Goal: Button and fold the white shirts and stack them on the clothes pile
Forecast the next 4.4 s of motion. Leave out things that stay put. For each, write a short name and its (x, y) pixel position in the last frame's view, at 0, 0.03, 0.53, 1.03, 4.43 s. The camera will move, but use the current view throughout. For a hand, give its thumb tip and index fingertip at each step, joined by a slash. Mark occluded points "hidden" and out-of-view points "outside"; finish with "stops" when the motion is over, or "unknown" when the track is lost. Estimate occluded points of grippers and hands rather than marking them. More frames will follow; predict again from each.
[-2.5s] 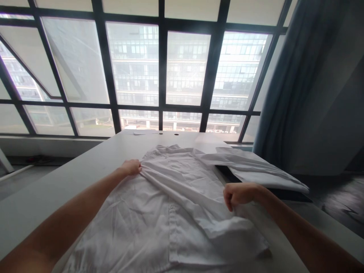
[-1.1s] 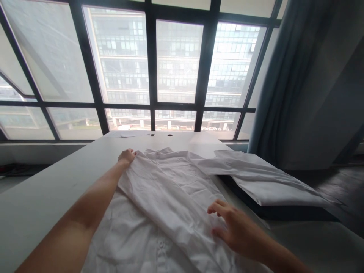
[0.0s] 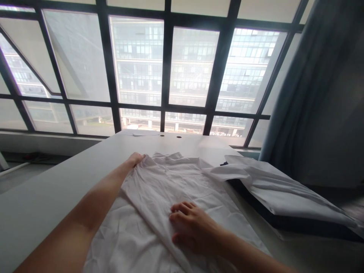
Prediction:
white button-up shirt: (168, 211) (168, 210) (170, 207) (168, 207) (156, 243)
right hand: (172, 239)/(171, 224) (171, 240)/(170, 225) (172, 236)/(171, 225) (172, 236)/(169, 221) (196, 208)/(196, 212)

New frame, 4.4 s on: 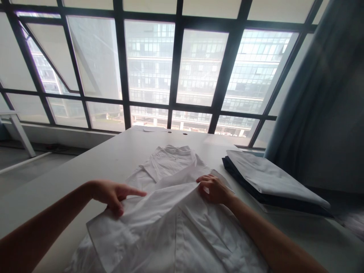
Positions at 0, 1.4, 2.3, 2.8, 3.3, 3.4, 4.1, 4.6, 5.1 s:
white button-up shirt: (171, 205) (177, 201) (181, 183) (181, 182) (178, 188) (178, 188) (180, 192) (177, 199) (175, 199)
left hand: (117, 220)/(144, 197) (191, 173)/(185, 164) unknown
right hand: (200, 186)/(200, 190) (187, 193)/(183, 192) (214, 172)/(209, 172) (224, 171)/(218, 171) (207, 175)/(208, 168) (207, 176)/(208, 169) (205, 175)/(206, 169) (188, 181)/(190, 172) (187, 179)/(189, 171)

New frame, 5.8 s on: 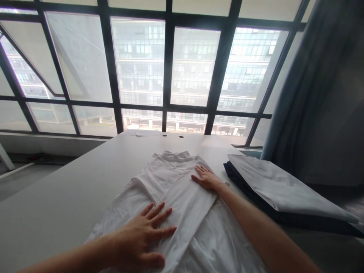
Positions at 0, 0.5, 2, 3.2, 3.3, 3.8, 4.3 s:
white button-up shirt: (173, 209) (172, 206) (173, 192) (179, 199) (182, 198) (187, 203) (178, 202)
left hand: (164, 267)/(178, 228) (161, 180)/(162, 175) (172, 193)/(171, 178) (135, 205)/(130, 204) (151, 206)/(145, 207) (168, 236)/(161, 237) (166, 242)/(164, 246)
right hand: (191, 176)/(194, 167) (181, 176)/(183, 168) (182, 175)/(184, 166) unknown

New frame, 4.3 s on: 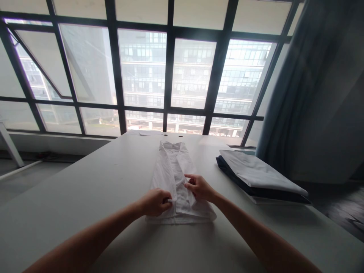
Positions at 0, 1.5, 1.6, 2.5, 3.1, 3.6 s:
white button-up shirt: (177, 180) (178, 204) (177, 203) (177, 201) (178, 196) (185, 203)
left hand: (170, 204)/(168, 207) (166, 180)/(166, 172) (166, 177)/(165, 169) (194, 170)/(192, 164) (193, 159)/(191, 154) (177, 187)/(175, 177)
right hand: (183, 186)/(182, 176) (167, 232)/(159, 206) (166, 233)/(158, 208) (165, 232)/(159, 207) (167, 223)/(160, 204) (194, 183)/(198, 175)

